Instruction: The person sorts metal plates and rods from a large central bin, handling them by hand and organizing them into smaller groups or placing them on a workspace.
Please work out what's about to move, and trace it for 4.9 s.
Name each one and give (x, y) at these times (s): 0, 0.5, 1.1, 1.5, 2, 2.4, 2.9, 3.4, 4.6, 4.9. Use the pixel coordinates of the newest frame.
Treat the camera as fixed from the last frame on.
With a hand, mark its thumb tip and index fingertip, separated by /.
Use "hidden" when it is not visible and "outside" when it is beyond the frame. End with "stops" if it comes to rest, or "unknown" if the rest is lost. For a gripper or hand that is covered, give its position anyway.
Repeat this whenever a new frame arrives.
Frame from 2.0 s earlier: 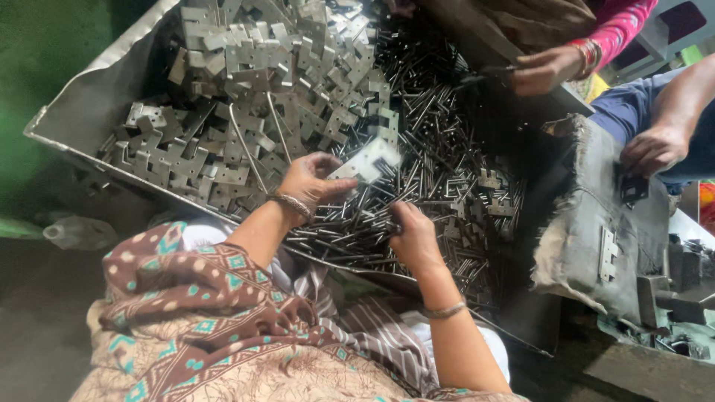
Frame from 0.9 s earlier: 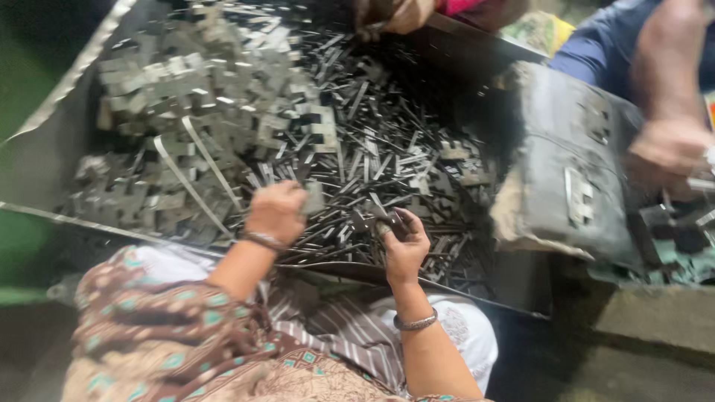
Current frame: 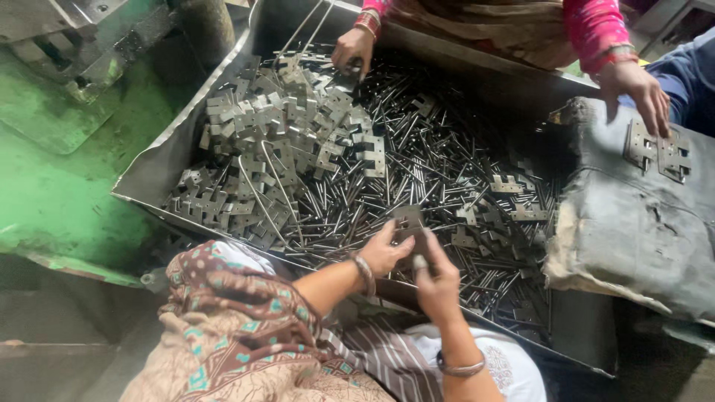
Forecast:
silver notched hinge plate: (407, 223) (452, 240) (635, 218) (625, 236) (625, 236) (625, 236) (625, 236) (625, 236) hidden hidden
grey notched hinge plate: (413, 232) (455, 248) (638, 223) (629, 240) (629, 240) (629, 240) (629, 240) (629, 240) hidden hidden
grey notched hinge plate: hidden hidden hidden (481, 222) (483, 222) (482, 228) (448, 267) (423, 231) (374, 228) (374, 228)
grey notched hinge plate: hidden hidden hidden hidden hidden hidden hidden (432, 273) (447, 293) (444, 294)
left hand: (406, 226)/(401, 214) (338, 180)/(346, 170) (340, 232)/(339, 221) (327, 245)/(334, 239) (331, 245)/(337, 237) (332, 244)/(339, 235) (336, 242)/(340, 233) stops
right hand: (416, 267)/(421, 230) (457, 270)/(469, 247) (629, 234)/(647, 203) (464, 270)/(480, 217) (467, 262)/(485, 217) (495, 246)/(496, 225) (451, 280)/(456, 265) (433, 242)/(430, 228) (467, 288)/(481, 259) (457, 297)/(471, 267)

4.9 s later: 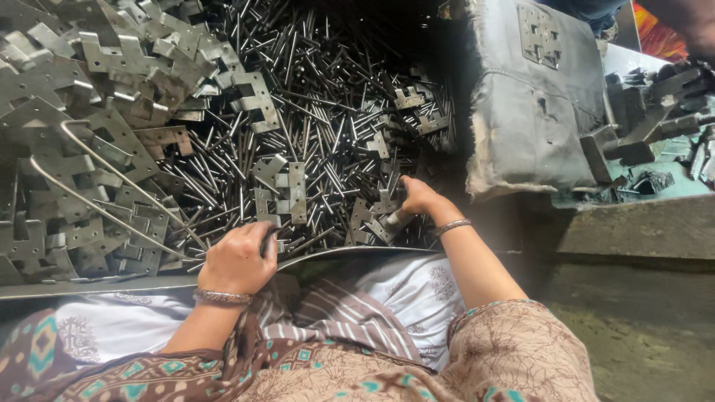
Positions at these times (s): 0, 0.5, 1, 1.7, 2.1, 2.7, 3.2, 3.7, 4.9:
silver notched hinge plate: (266, 208) (270, 223) (144, 230) (222, 201) (178, 238) (360, 208) (556, 115) (574, 149) (574, 149)
grey notched hinge plate: (385, 219) (375, 216) (357, 182) (371, 191) (356, 199) (366, 213) (556, 118) (578, 150) (578, 150)
silver notched hinge plate: hidden hidden hidden hidden hidden hidden (153, 108) (146, 159) (72, 234)
left hand: (272, 237)/(270, 227) (271, 235)/(267, 203) (199, 223)/(169, 162) (210, 204)/(199, 193) (151, 199)/(167, 191) (291, 173)/(274, 150) (164, 134)/(164, 129) (87, 183)/(90, 175) (42, 222)/(29, 196)
right hand: (398, 218)/(401, 183) (388, 225)/(387, 188) (371, 189)/(374, 152) (367, 197)/(368, 179) (358, 206)/(357, 178) (373, 205)/(359, 178) (546, 136)/(548, 117) (523, 207)/(537, 188) (567, 200)/(631, 190)

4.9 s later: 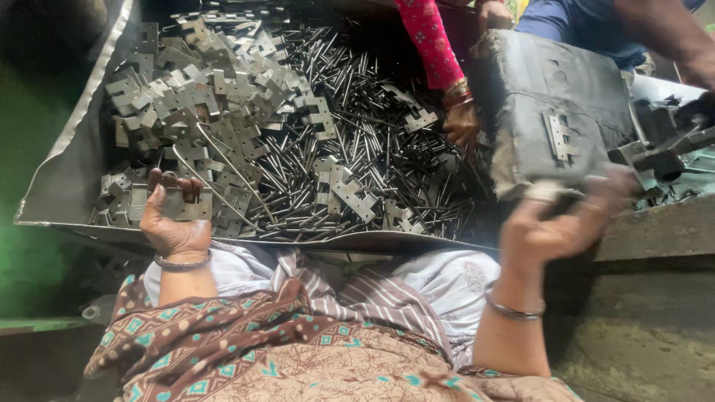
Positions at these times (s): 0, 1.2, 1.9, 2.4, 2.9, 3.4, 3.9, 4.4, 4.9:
silver notched hinge plate: (173, 203) (157, 212) (158, 213) (239, 160) (292, 191) (293, 183) (257, 173) (314, 175) (323, 174)
grey notched hinge plate: hidden (413, 202) (409, 209) (416, 201) (415, 199) (419, 192) (403, 162) (399, 161) (416, 161)
left hand: (158, 190)/(154, 174) (152, 193)/(144, 179) (153, 192)/(146, 177) (252, 156)/(256, 149) (286, 190)/(283, 188) (287, 191)/(283, 184) (240, 152)/(262, 163) (301, 186)/(306, 177) (302, 168)/(310, 152)
right hand: (550, 189)/(593, 172) (419, 214)/(422, 205) (412, 218)/(417, 204) (415, 204)/(421, 191) (413, 204)/(419, 190) (415, 195)/(419, 181) (401, 162)/(405, 152) (396, 170)/(402, 159) (415, 163)/(415, 141)

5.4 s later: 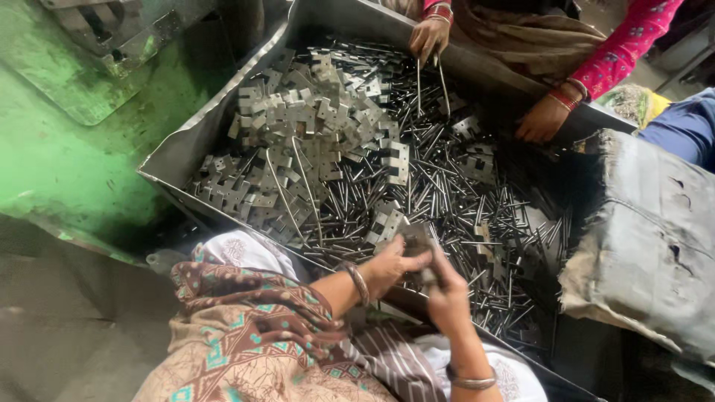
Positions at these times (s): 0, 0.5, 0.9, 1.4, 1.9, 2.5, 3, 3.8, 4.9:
grey notched hinge plate: (389, 227) (389, 227) (389, 227) (385, 222) (367, 203) (499, 218) outside (714, 297) (714, 297)
silver notched hinge plate: (411, 241) (709, 274) (671, 259) (671, 259) (671, 259) (671, 259) (671, 259) hidden hidden
grey notched hinge plate: (420, 248) (710, 279) (675, 262) (675, 262) (675, 262) (675, 262) (675, 262) hidden hidden
brownish notched hinge plate: hidden hidden hidden (394, 237) (459, 224) (503, 228) outside outside outside
silver notched hinge plate: (398, 163) (398, 163) (398, 163) (398, 163) (398, 163) (398, 163) (405, 165) (361, 150) (339, 204)
tarnished notched hinge plate: hidden hidden hidden hidden hidden hidden hidden (394, 228) (424, 229)
left hand: (417, 241)/(417, 245) (341, 188)/(339, 186) (370, 196)/(362, 191) (357, 211)/(362, 206) (365, 180)/(374, 181) (431, 215)/(427, 195) (411, 210)/(412, 187) (358, 174)/(361, 166) (356, 211)/(356, 183)
right hand: (423, 275)/(427, 244) (679, 288)/outside (515, 239)/(506, 210) (419, 252)/(396, 219) (463, 243)/(457, 235) (514, 243)/(517, 225) (706, 290)/outside (392, 252)/(399, 247) (422, 245)/(422, 231)

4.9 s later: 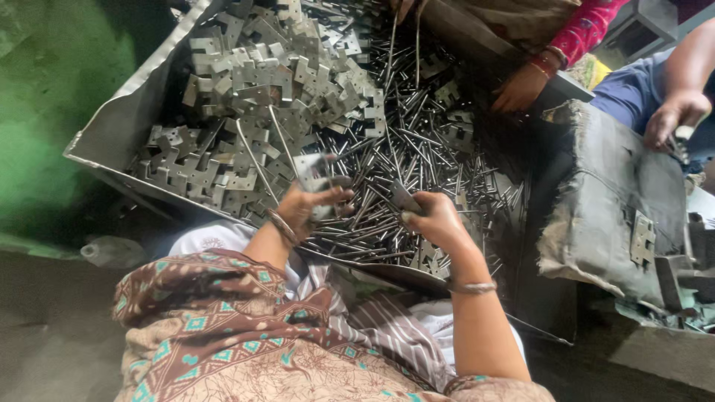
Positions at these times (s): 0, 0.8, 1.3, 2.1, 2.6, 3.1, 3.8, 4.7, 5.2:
silver notched hinge plate: (317, 182) (539, 237) (613, 236) (613, 236) (613, 236) (613, 236) hidden hidden hidden
tarnished notched hinge plate: (407, 202) (538, 242) (616, 239) (616, 239) (616, 239) (616, 239) hidden hidden hidden
silver notched hinge plate: hidden (372, 224) (357, 223) (376, 228) (438, 224) (588, 261) (605, 234) (647, 245) (647, 245)
brownish notched hinge plate: hidden hidden hidden (462, 223) (442, 231) (588, 269) (606, 239) (650, 248) (650, 248)
silver notched hinge plate: hidden hidden hidden hidden hidden (328, 101) (332, 189) (338, 244) (334, 240)
grey notched hinge plate: hidden (445, 279) (445, 279) (445, 279) (445, 279) (445, 279) (445, 279) (429, 277) (455, 271)
left hand: (338, 189)/(333, 154) (350, 229)/(360, 200) (336, 232)/(345, 220) (378, 221)/(397, 213) (388, 194)/(376, 165) (329, 143)/(330, 102) (354, 172)/(361, 161) (334, 243)/(344, 236) (326, 240)/(330, 238)
right hand: (404, 219)/(403, 203) (543, 252)/(554, 234) (566, 248)/(570, 220) (458, 248)/(473, 224) (446, 249)/(447, 220) (586, 293)/(600, 275) (585, 253)/(603, 224) (431, 289)/(433, 266) (464, 276)/(465, 255)

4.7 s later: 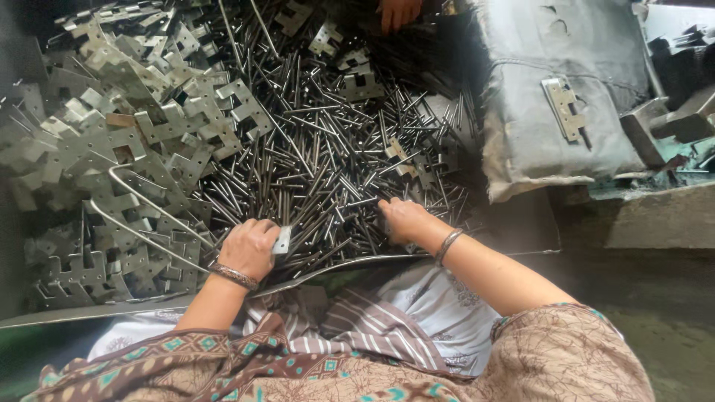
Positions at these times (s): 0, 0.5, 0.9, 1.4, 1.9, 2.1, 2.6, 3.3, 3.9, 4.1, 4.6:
silver notched hinge plate: (279, 240) (273, 239) (279, 203) (312, 216) (508, 129) (573, 99) (559, 131) hidden hidden hidden hidden
grey notched hinge plate: (389, 221) (404, 209) (386, 211) (334, 184) (511, 135) (577, 103) (562, 133) hidden hidden hidden hidden
silver notched hinge plate: hidden hidden hidden hidden hidden hidden (255, 158) (345, 212) (333, 199) (330, 213) (526, 109)
grey notched hinge plate: hidden hidden hidden hidden hidden hidden (424, 185) (401, 186) (355, 200) (336, 218) (530, 115)
left hand: (269, 246)/(275, 234) (259, 248)/(263, 243) (285, 215)/(286, 205) (266, 189)/(308, 183) (226, 129)/(173, 84) (229, 144)/(192, 103) (262, 155)/(266, 153) (352, 221)/(358, 211) (305, 176)/(330, 172) (287, 177)/(323, 182) (226, 163)/(186, 131)
right hand: (394, 232)/(387, 209) (412, 211)/(405, 189) (388, 225)/(376, 203) (352, 215)/(348, 189) (516, 125)/(517, 96) (581, 132)/(587, 92) (422, 209)/(422, 173) (419, 205)/(411, 189) (367, 224)/(360, 189) (349, 248)/(329, 216) (529, 140)/(548, 105)

